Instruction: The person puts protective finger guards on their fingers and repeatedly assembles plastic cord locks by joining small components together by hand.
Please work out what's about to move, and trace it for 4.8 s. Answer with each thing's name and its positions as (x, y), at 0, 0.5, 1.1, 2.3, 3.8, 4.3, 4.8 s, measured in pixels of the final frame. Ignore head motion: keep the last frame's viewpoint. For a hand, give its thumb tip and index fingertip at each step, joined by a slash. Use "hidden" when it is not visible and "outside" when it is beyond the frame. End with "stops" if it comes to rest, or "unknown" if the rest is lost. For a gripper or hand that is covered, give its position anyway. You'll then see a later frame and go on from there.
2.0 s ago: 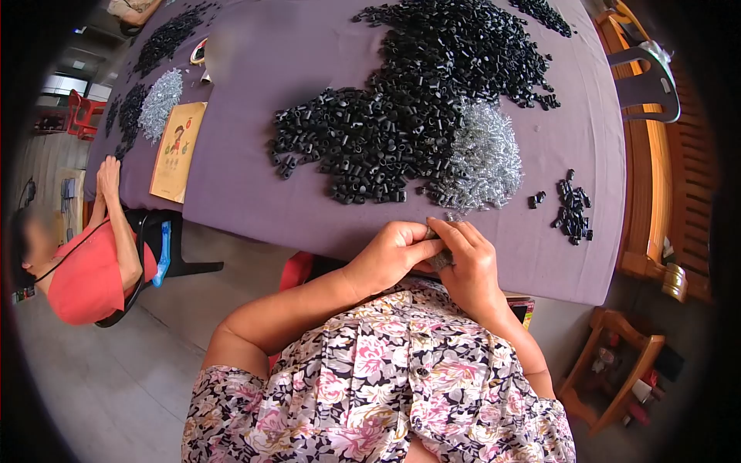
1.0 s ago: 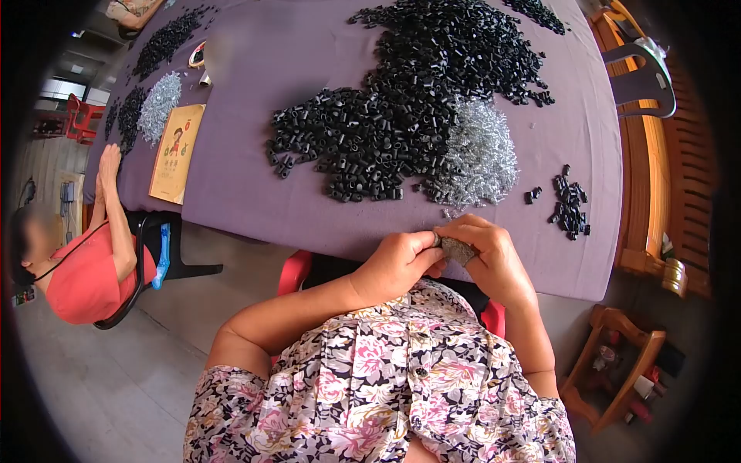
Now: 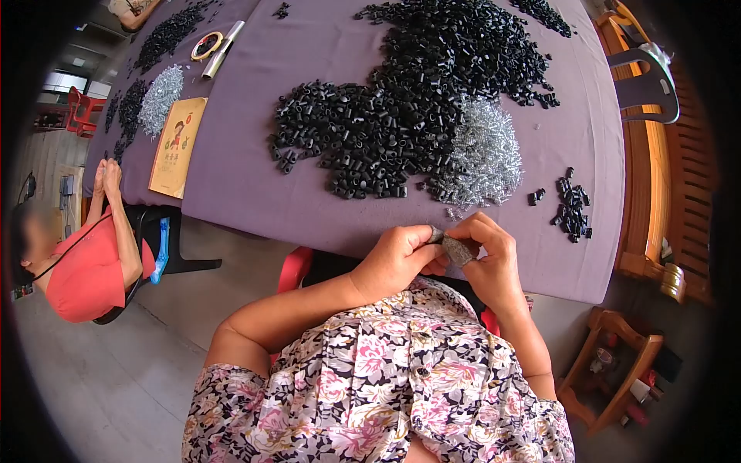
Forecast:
pile of black plastic cord lock parts: (412, 94) (412, 94) (412, 94) (412, 94) (439, 68) (418, 65) (424, 58)
left hand: (442, 248)/(447, 255) (440, 248)/(447, 255) (440, 242)/(447, 249) (437, 235)/(445, 248) (408, 176)/(387, 116) (323, 119)/(290, 84) (381, 108)/(364, 72)
right hand: (453, 248)/(452, 237) (455, 251)/(454, 240) (456, 256)/(447, 229) (442, 258)/(433, 218) (550, 197)/(551, 180) stops

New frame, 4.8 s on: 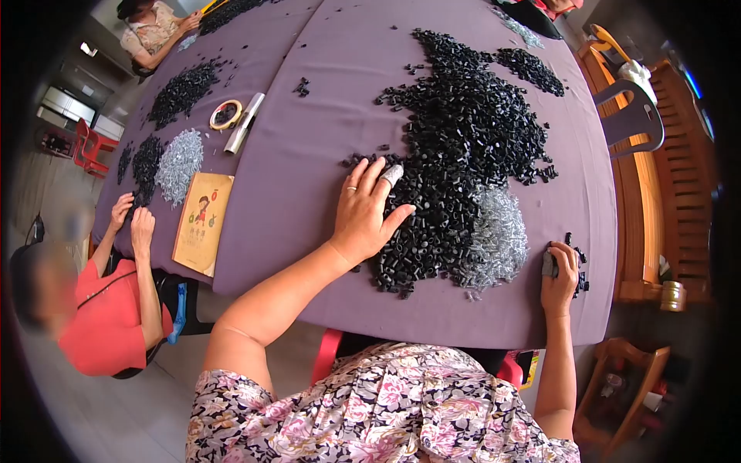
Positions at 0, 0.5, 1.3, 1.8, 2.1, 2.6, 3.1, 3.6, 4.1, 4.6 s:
left hand: (410, 208)/(394, 171) (407, 199)/(394, 172) (375, 159)/(376, 153) (395, 89)/(382, 85) (448, 94)/(435, 79) (440, 136)/(435, 124) (491, 140)/(483, 109) (482, 161)/(479, 144) (453, 224)/(455, 205) (443, 275)/(441, 244)
right hand: (552, 265)/(553, 249) (551, 268)/(554, 253) (551, 266)/(554, 252) (552, 262)/(553, 250) (553, 262)/(553, 248) (553, 266)/(555, 249) (554, 274)/(555, 256) (554, 274)/(557, 257) (553, 271)/(555, 260) (518, 313)/(518, 299)

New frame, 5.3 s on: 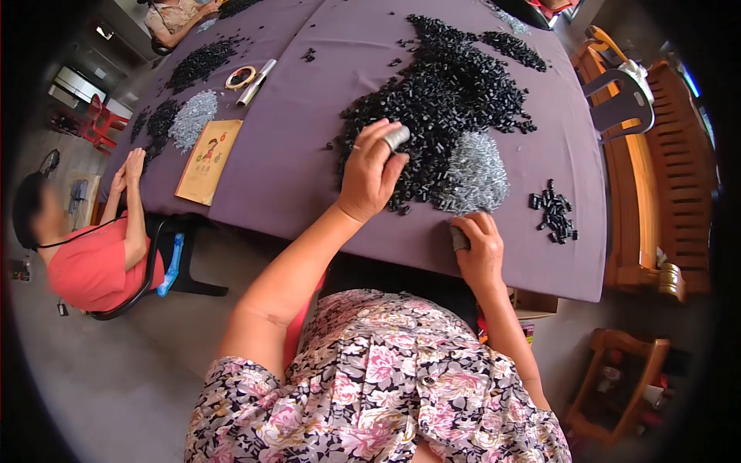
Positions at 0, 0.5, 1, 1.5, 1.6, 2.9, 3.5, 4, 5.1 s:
black cord lock housing: hidden (404, 210) (408, 213) (408, 214) (409, 213) (466, 226) (409, 214) (413, 214) (434, 245)
small metal spring: hidden hidden hidden hidden hidden (476, 227) (480, 222) (473, 230) (456, 256)
left hand: (403, 157)/(400, 137) (361, 187)/(358, 174) (398, 224)/(394, 217) (398, 223)/(396, 215) (399, 223)/(397, 214) (465, 226)/(465, 220) (396, 215)/(394, 209) (413, 219)/(405, 214) (429, 244)/(432, 240)
right hand: (464, 239)/(456, 219) (471, 237)/(467, 214) (469, 245)/(461, 227) (471, 245)/(465, 227) (474, 242)/(469, 224) (480, 238)/(486, 226) (484, 235)/(484, 225) (478, 240)/(479, 230) (487, 388)/(491, 370)

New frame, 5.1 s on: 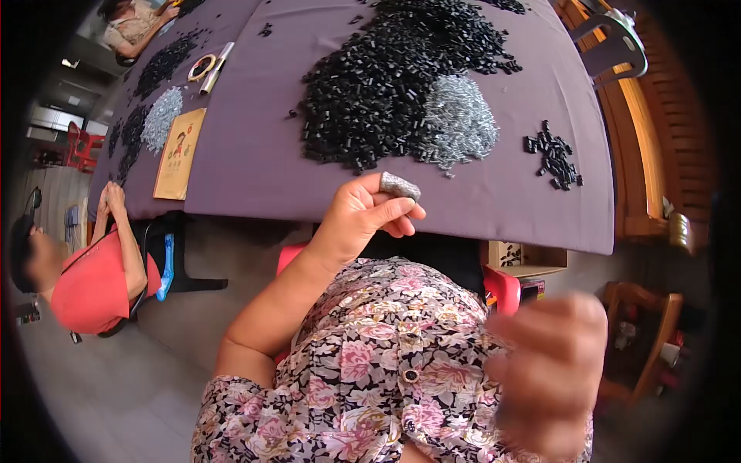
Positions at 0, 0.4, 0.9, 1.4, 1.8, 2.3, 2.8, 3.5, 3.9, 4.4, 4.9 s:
black cord lock housing: (415, 201) (429, 232) (424, 234) (416, 232) (368, 213) (357, 210) (370, 215) (365, 218) (370, 217) (377, 216) (400, 222)
black cord lock plunger: hidden hidden hidden hidden hidden hidden hidden (385, 185) (391, 186) (399, 189) (406, 216)
small metal spring: (442, 211) (433, 224) hidden hidden hidden hidden hidden hidden hidden hidden hidden
left hand: (408, 201)/(412, 195) (423, 234)/(430, 227) (420, 239)/(424, 232) (411, 232)/(419, 232) (360, 214)/(369, 209) (349, 212)/(359, 206) (364, 218)/(371, 210) (359, 221)/(366, 211) unknown
right hand: (487, 376)/(487, 360) (448, 244)/(441, 220) (448, 246)/(431, 224) (434, 255)/(418, 226) (392, 194)/(378, 176) (383, 192)/(374, 182) (419, 202)/(399, 177) (419, 202)/(401, 174) (401, 202)/(387, 184) (410, 204)/(393, 185) (413, 219)/(411, 212)

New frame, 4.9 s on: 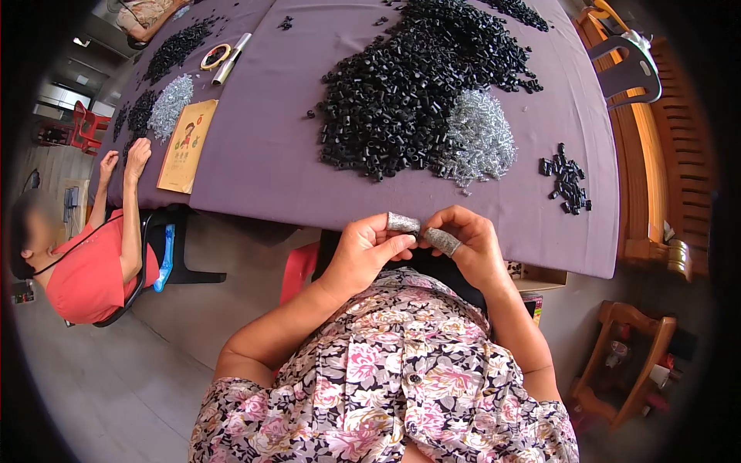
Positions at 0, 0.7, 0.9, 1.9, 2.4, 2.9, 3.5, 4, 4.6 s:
black cord lock housing: (416, 237) (419, 236) (416, 237) (434, 228) (435, 233) hidden hidden hidden hidden
black cord lock plunger: (423, 233) (425, 232) (421, 233) (437, 224) hidden hidden hidden hidden hidden
left hand: (409, 237)/(416, 228) (414, 239)/(420, 231) (413, 239)/(418, 233) (431, 236)/(434, 229) (432, 235)/(436, 235) (427, 237)/(434, 240) (438, 229)/(453, 227) (448, 230)/(459, 233) (448, 232)/(453, 246)
right hand: (429, 235)/(427, 229) (431, 244)/(426, 229) (433, 240)/(426, 227) (446, 237)/(441, 212) (454, 249)/(439, 219) (449, 255)/(429, 225) (437, 241)/(436, 204) (442, 243)/(443, 212) (439, 245)/(444, 213)

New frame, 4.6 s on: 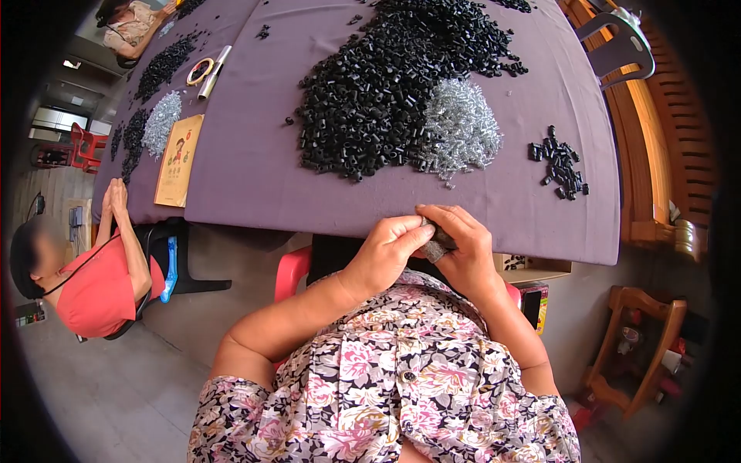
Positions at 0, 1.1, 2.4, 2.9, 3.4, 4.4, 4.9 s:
left hand: (428, 228)/(437, 242) (425, 222)/(437, 232) (422, 225)/(439, 229) (429, 225)/(445, 235) (427, 224)/(444, 229) (425, 226)/(445, 225) (422, 225)/(441, 234)
right hand: (421, 242)/(423, 208) (429, 240)/(421, 204) (434, 245)/(420, 207) (437, 243)/(425, 208) (441, 245)/(421, 207) (426, 246)/(420, 207) (424, 243)/(420, 207)

